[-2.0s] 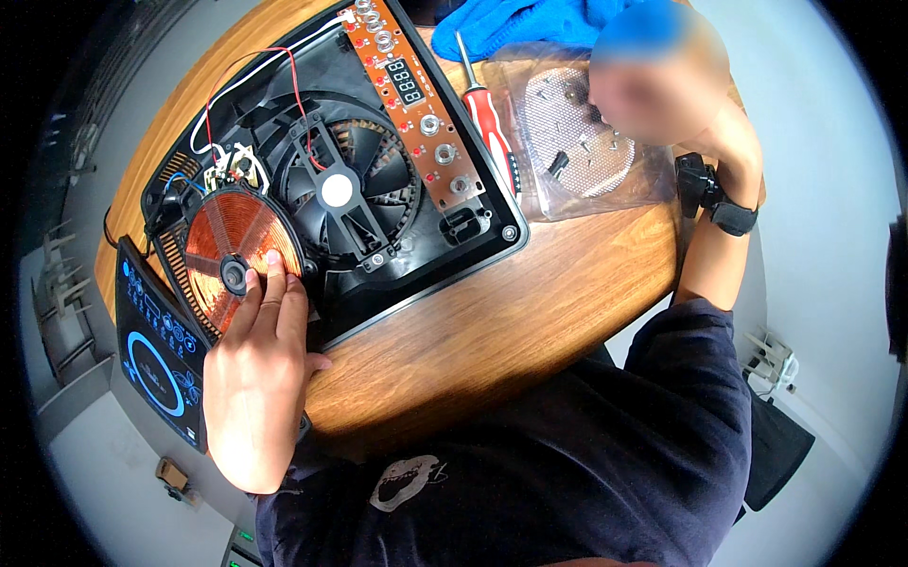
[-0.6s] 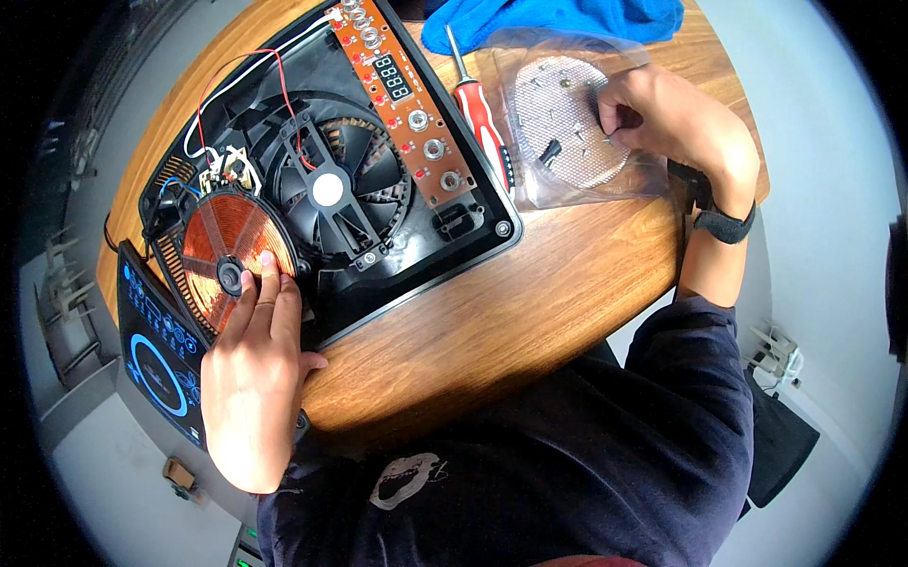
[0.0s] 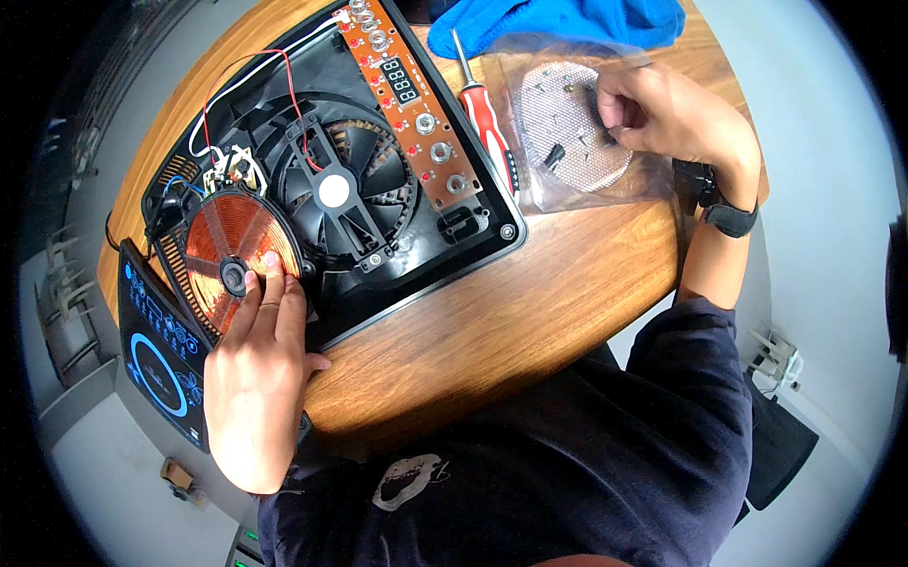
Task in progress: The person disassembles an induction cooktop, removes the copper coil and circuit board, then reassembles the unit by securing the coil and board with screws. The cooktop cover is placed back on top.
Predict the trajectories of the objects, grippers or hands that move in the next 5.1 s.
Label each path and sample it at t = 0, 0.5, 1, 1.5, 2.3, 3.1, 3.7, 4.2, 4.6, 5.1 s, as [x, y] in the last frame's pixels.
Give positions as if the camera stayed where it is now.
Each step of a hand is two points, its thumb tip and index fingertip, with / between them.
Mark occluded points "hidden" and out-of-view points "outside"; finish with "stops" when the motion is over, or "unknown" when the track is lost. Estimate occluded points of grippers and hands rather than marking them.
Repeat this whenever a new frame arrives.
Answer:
left hand: [313, 370]/[285, 275] [311, 369]/[285, 278] [311, 368]/[285, 277] [311, 370]/[286, 280] [310, 371]/[281, 283] [314, 365]/[287, 278] [315, 360]/[287, 269] [328, 356]/[298, 274] [317, 357]/[288, 288] [276, 346]/[269, 322]
right hand: [621, 132]/[618, 116] [611, 133]/[600, 114] [596, 143]/[591, 124] [589, 137]/[587, 118] [581, 137]/[591, 124] [601, 110]/[597, 97] [576, 126]/[559, 106] [570, 116]/[574, 106] [554, 80]/[558, 63] [297, 347]/[274, 320]

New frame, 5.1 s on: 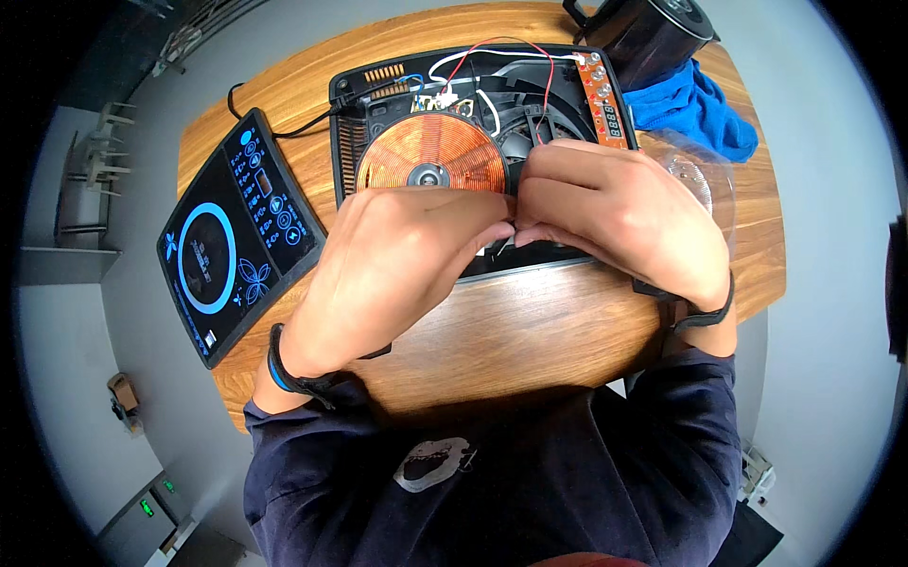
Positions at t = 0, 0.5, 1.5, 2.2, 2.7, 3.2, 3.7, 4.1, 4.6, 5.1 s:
small metal screw: hidden hidden hidden hidden hidden hidden hidden hidden [493, 207] [481, 225]
left hand: [496, 237]/[494, 218] [486, 215]/[486, 207] [397, 254]/[434, 155] [401, 244]/[431, 155] [395, 240]/[434, 158] [403, 243]/[430, 160] [406, 246]/[426, 160] [419, 260]/[439, 194] [460, 223]/[470, 198] [459, 236]/[464, 221]
right hand: [530, 240]/[534, 209] [530, 233]/[536, 206] [507, 263]/[488, 248] [478, 264]/[481, 259] [466, 260]/[458, 252] [484, 260]/[477, 251] [470, 257]/[460, 249] [493, 240]/[475, 225] [509, 222]/[512, 200] [543, 198]/[550, 174]

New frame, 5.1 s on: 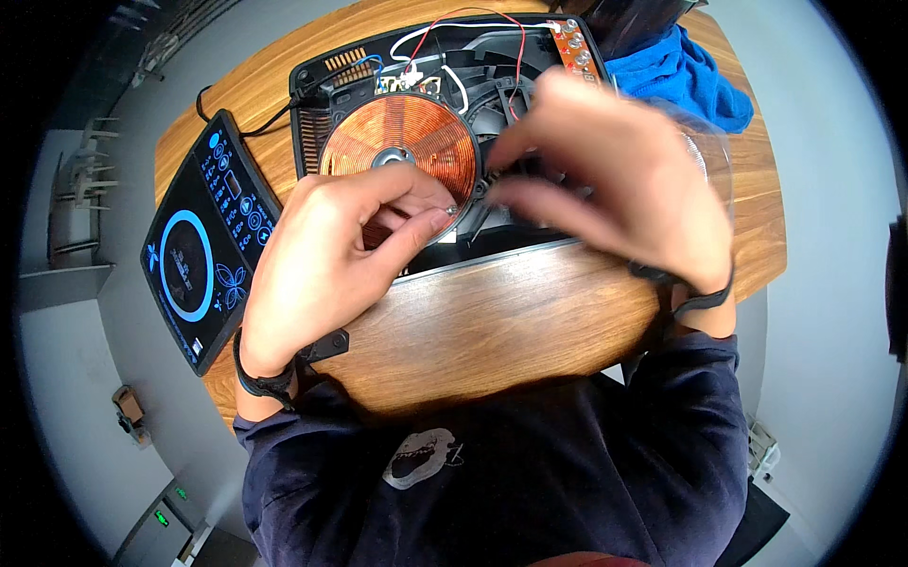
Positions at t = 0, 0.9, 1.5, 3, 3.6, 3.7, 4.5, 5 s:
red and white flag-pattern screwdriver: hidden hidden [646, 160] [538, 181] stops
small metal screw: [451, 211] [421, 209] [398, 184] [419, 183] stops
left hand: [428, 225]/[433, 208] [400, 213]/[400, 200] [379, 195]/[377, 183] [398, 197]/[393, 184] [397, 199]/[392, 186] [397, 200]/[392, 187] [403, 197]/[402, 178] [405, 195]/[404, 173]
right hand: [517, 178]/[523, 150] [630, 134]/[638, 117] [640, 150]/[637, 137] [547, 201]/[543, 170] [546, 201]/[540, 175] [543, 203]/[538, 177] [538, 200]/[535, 175] [536, 198]/[536, 172]

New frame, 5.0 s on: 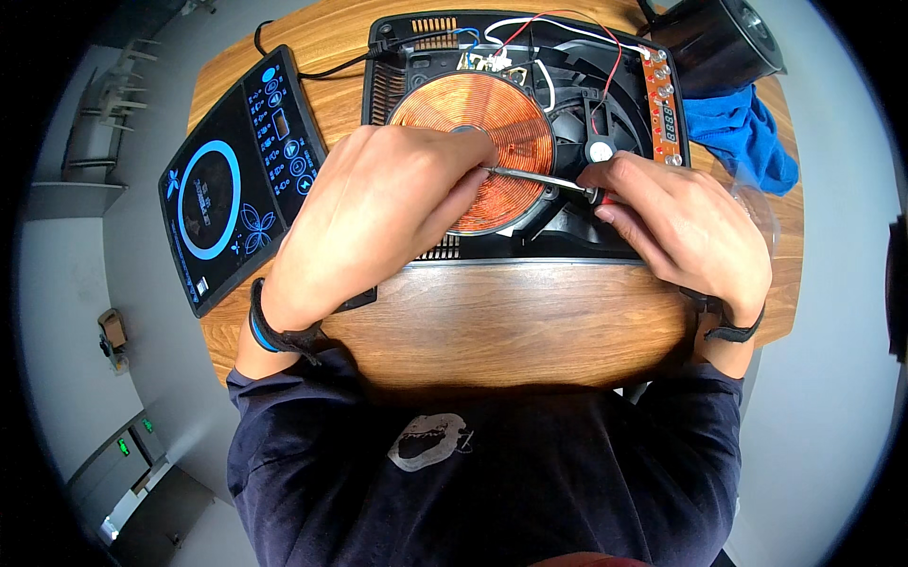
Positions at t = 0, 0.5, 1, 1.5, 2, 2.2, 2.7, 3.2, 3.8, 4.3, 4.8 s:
red and white flag-pattern screwdriver: [604, 197] [628, 186] [674, 196] [667, 212] [657, 212] [652, 212] [621, 197] [578, 196] [604, 181] stops
small metal screw: [490, 169] [512, 147] [564, 161] [558, 186] [552, 193] [552, 191] hidden hidden hidden [503, 177] [505, 176]
left hand: [477, 179]/[479, 157] [468, 176]/[488, 126] [453, 226]/[530, 171] [446, 223]/[533, 177] [451, 217]/[529, 178] [454, 219]/[530, 177] [457, 223]/[530, 177] [462, 220]/[528, 180] [493, 232]/[525, 171] [508, 185]/[514, 156] [493, 175]/[495, 160]
right hand: [603, 214]/[607, 189] [628, 198]/[626, 173] [681, 217]/[664, 172] [679, 227]/[656, 188] [676, 222]/[644, 190] [676, 219]/[641, 187] [675, 204]/[625, 168] [655, 199]/[601, 171] [663, 184]/[630, 157] [658, 203]/[614, 167] [664, 205]/[618, 167]

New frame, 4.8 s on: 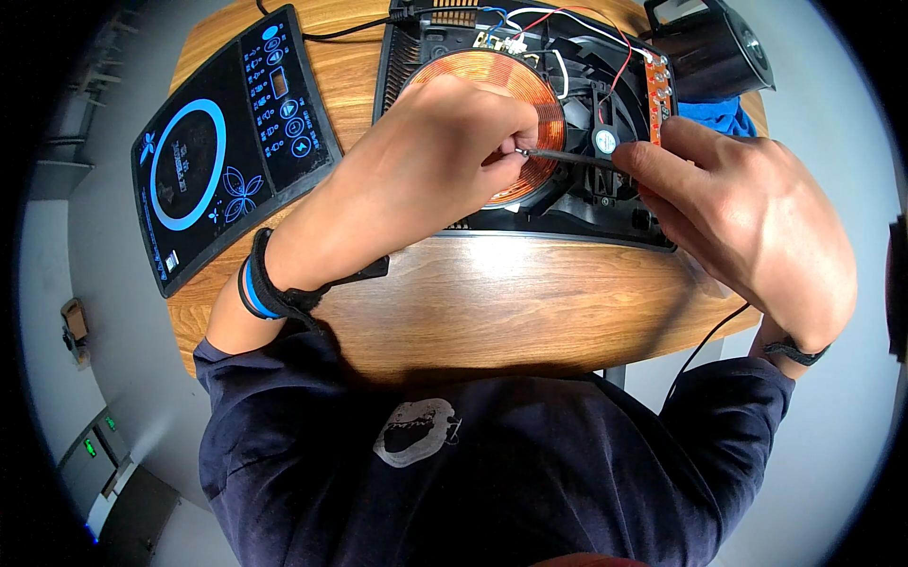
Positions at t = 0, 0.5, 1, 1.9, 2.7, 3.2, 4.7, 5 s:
red and white flag-pattern screwdriver: [624, 166] [624, 167] [648, 164] [651, 179] [639, 174] [619, 163] [630, 154] [631, 145]
small metal screw: [521, 152] [520, 151] [524, 146] [563, 173] [558, 172] hidden hidden hidden
left hand: [508, 150]/[513, 135] [512, 155]/[512, 142] [508, 148]/[515, 122] [475, 205]/[521, 159] [478, 204]/[522, 161] [474, 204]/[528, 158] [476, 196]/[527, 153] [471, 185]/[529, 146]
right hand: [673, 190]/[638, 151] [675, 194]/[636, 153] [702, 187]/[667, 138] [697, 192]/[670, 154] [686, 180]/[665, 154] [661, 170]/[643, 134] [669, 141]/[693, 114] [688, 168]/[682, 111]

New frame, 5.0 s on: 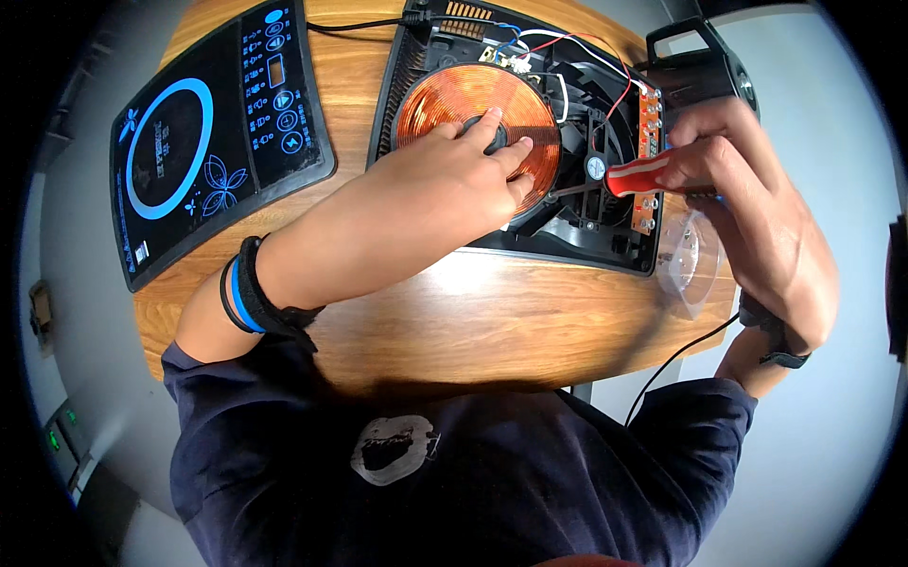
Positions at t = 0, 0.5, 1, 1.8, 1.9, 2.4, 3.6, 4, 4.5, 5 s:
red and white flag-pattern screwdriver: [629, 179] [618, 187] [615, 182] [615, 185] [614, 188] [725, 187] [656, 238] [661, 239] hidden hidden
left hand: [461, 201]/[522, 168] [454, 200]/[512, 169] [456, 202]/[510, 170] [455, 199]/[513, 170] [456, 198]/[514, 170] [442, 199]/[514, 176] [323, 183]/[389, 91] [261, 248]/[287, 125] [211, 243]/[224, 142] [244, 269]/[250, 190]
right hand: [678, 204]/[682, 153] [664, 220]/[680, 165] [645, 236]/[662, 153] [640, 236]/[667, 143] [644, 242]/[673, 149] [743, 218]/[770, 210] [655, 249]/[661, 219] [671, 218]/[676, 203] [493, 51]/[493, 21] [451, 16]/[445, 0]

